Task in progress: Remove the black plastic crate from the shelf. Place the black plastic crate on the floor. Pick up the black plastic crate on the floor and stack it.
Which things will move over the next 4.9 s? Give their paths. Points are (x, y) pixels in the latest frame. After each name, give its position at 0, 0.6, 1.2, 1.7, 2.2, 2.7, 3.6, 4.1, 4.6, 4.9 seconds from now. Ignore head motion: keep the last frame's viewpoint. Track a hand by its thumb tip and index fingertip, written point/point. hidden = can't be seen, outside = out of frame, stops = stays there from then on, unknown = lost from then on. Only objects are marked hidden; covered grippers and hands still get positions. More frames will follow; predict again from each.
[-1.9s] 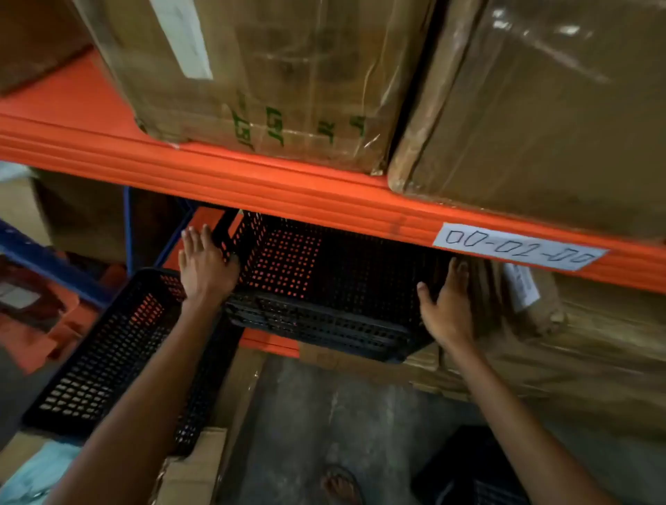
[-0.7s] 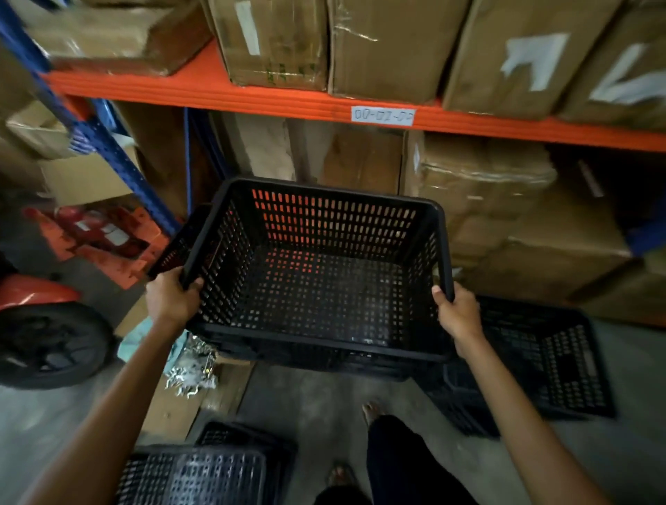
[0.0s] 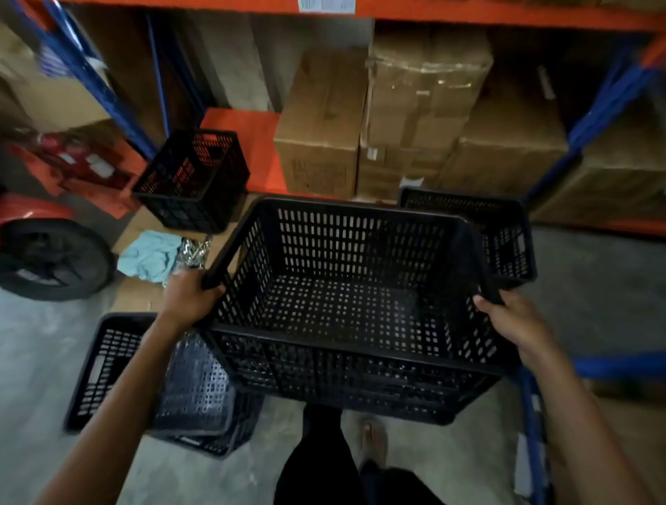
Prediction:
black plastic crate: (354, 307) (364, 380) (358, 335) (363, 340) (363, 340) (363, 340) (363, 340) (363, 340) (363, 340) hidden
black plastic crate: (479, 229) (479, 229) (479, 229) (479, 229) (479, 229) (460, 230) (456, 257) (405, 323) (359, 351) (362, 334)
left hand: (222, 289)/(213, 291) (286, 376)/(280, 376) (302, 349)/(296, 346) (311, 358)/(299, 349) (367, 304)/(361, 296) (407, 230)/(392, 222) (393, 248)/(387, 247) (327, 300)/(320, 297) (283, 331)/(279, 319) (293, 318)/(289, 305)
right hand: (475, 295)/(470, 296) (440, 386)/(442, 384) (412, 352)/(417, 351) (398, 363)/(412, 347) (453, 320)/(473, 303) (524, 244)/(537, 233) (533, 255)/(539, 254) (493, 325)/(500, 324) (436, 343)/(442, 343) (433, 338)/(439, 335)

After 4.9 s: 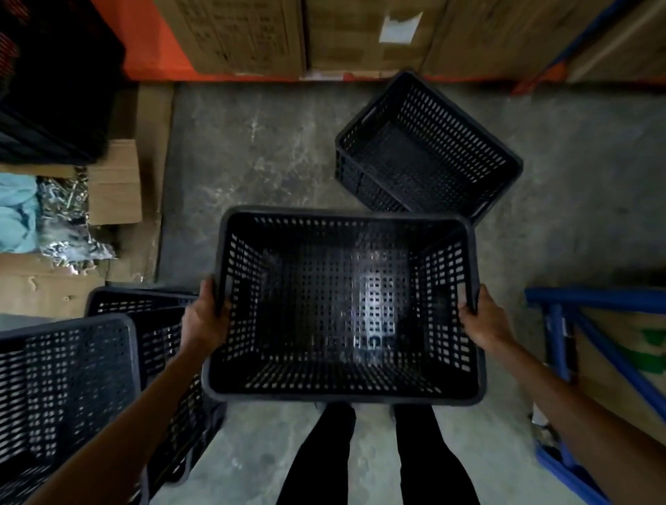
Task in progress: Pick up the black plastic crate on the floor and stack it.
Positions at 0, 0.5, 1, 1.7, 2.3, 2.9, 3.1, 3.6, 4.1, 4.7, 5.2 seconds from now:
black plastic crate: (346, 305) (345, 299) (332, 297) (343, 298) (337, 292) (352, 295) (350, 294) (343, 294) (342, 297) (326, 296) (326, 296)
left hand: (224, 304)/(214, 281) (230, 300)/(221, 281) (221, 300)/(209, 281) (233, 298)/(222, 278) (225, 292)/(212, 272) (232, 300)/(220, 282) (231, 299)/(220, 284) (231, 298)/(210, 263) (235, 308)/(229, 262) (317, 163)/(305, 157) (368, 132)/(351, 109)
right hand: (461, 301)/(469, 292) (456, 294)/(461, 286) (444, 286)/(447, 279) (456, 290)/(461, 281) (451, 292)/(457, 282) (459, 290)/(465, 282) (458, 290)/(463, 280) (457, 292)/(472, 258) (456, 307)/(458, 263) (506, 223)/(510, 215) (473, 206)/(491, 212)

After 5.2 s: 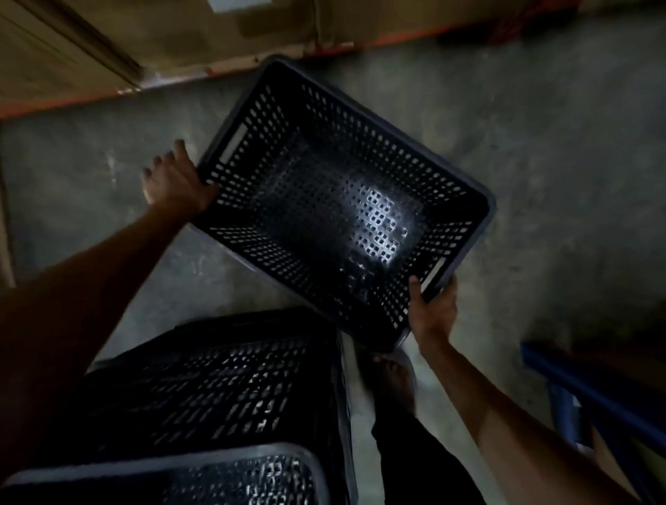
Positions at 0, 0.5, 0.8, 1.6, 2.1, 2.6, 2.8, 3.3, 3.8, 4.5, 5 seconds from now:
black plastic crate: (338, 206) (342, 205) (323, 161) hidden hidden hidden hidden hidden hidden hidden hidden
left hand: (216, 188)/(181, 152) (214, 167)/(201, 160) outside unknown
right hand: (414, 279)/(449, 277) (467, 262)/(468, 268) outside/(648, 218) unknown

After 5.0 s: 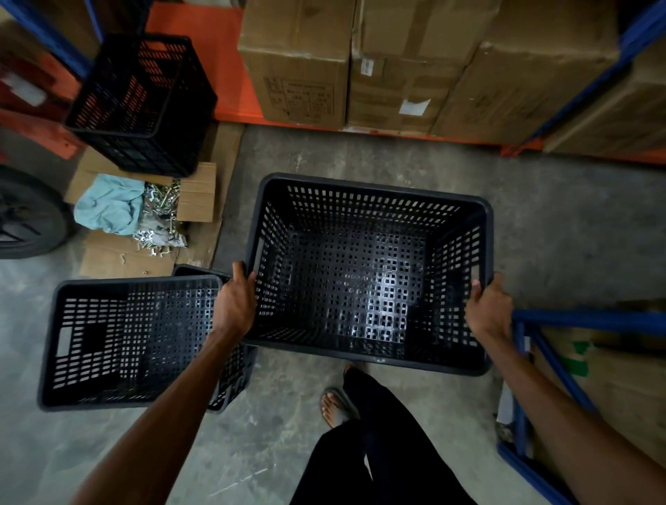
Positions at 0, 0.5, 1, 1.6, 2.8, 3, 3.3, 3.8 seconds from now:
black plastic crate: (366, 273) (362, 274) (362, 273) (363, 275) (362, 276) (363, 279) (365, 286) (365, 299)
left hand: (252, 272)/(245, 273) (253, 268)/(240, 256) (255, 253)/(248, 249) (255, 255)/(247, 251) (268, 257)/(254, 217) (264, 255)/(256, 219) (257, 257)/(258, 221) (265, 271)/(258, 222)
right hand: (480, 282)/(492, 284) (468, 282)/(493, 264) (474, 279)/(501, 249) (474, 283)/(501, 255) (465, 276)/(486, 246) (467, 276)/(482, 249) (465, 276)/(475, 252) (449, 276)/(476, 249)

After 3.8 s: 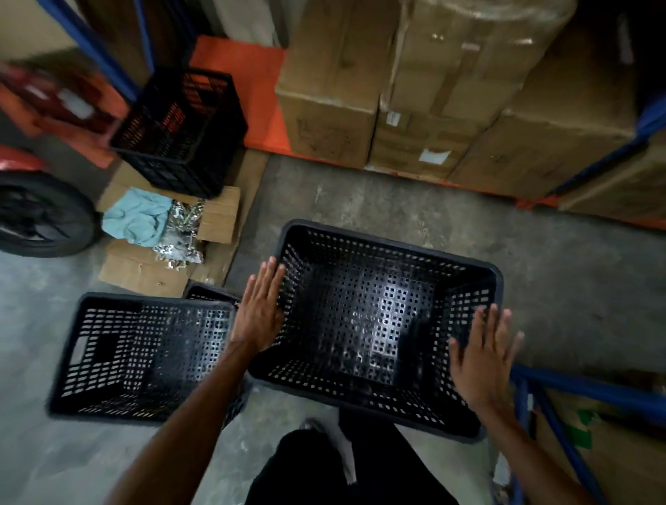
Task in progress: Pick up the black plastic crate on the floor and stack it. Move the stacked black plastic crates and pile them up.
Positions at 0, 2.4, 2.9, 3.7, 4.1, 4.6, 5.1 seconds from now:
black plastic crate: (144, 357) (6, 280) (333, 301) (394, 298) (390, 305) (392, 298) (383, 289)
left hand: (278, 313)/(277, 267) outside (61, 262)/(68, 216) (204, 291)/(199, 243) (200, 299)/(195, 252) (237, 298)/(211, 236) (244, 287)/(224, 220)
right hand: (454, 340)/(483, 314) (154, 277)/(172, 231) (561, 346)/(589, 300) (625, 376)/(654, 332) (610, 394)/(646, 348) (570, 382)/(642, 340) (553, 366)/(618, 321)

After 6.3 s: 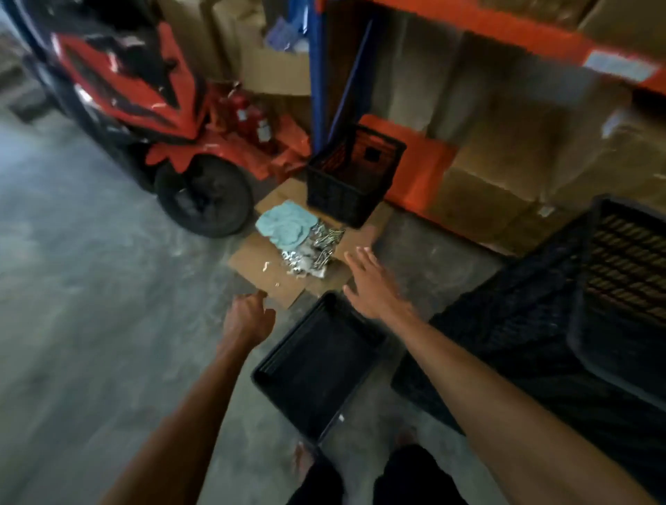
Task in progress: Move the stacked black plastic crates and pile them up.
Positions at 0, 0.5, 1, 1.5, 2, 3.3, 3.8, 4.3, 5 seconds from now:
black plastic crate: (319, 367) (319, 367) (317, 359) (288, 345) (294, 100) outside outside outside outside
left hand: (270, 312)/(264, 296) (269, 403)/(255, 407) (282, 412)/(277, 410) (197, 362)/(184, 351) outside unknown
right hand: (345, 281)/(351, 248) (340, 326)/(341, 305) (358, 324)/(360, 322) (348, 286)/(342, 266) (501, 9)/outside outside outside outside outside

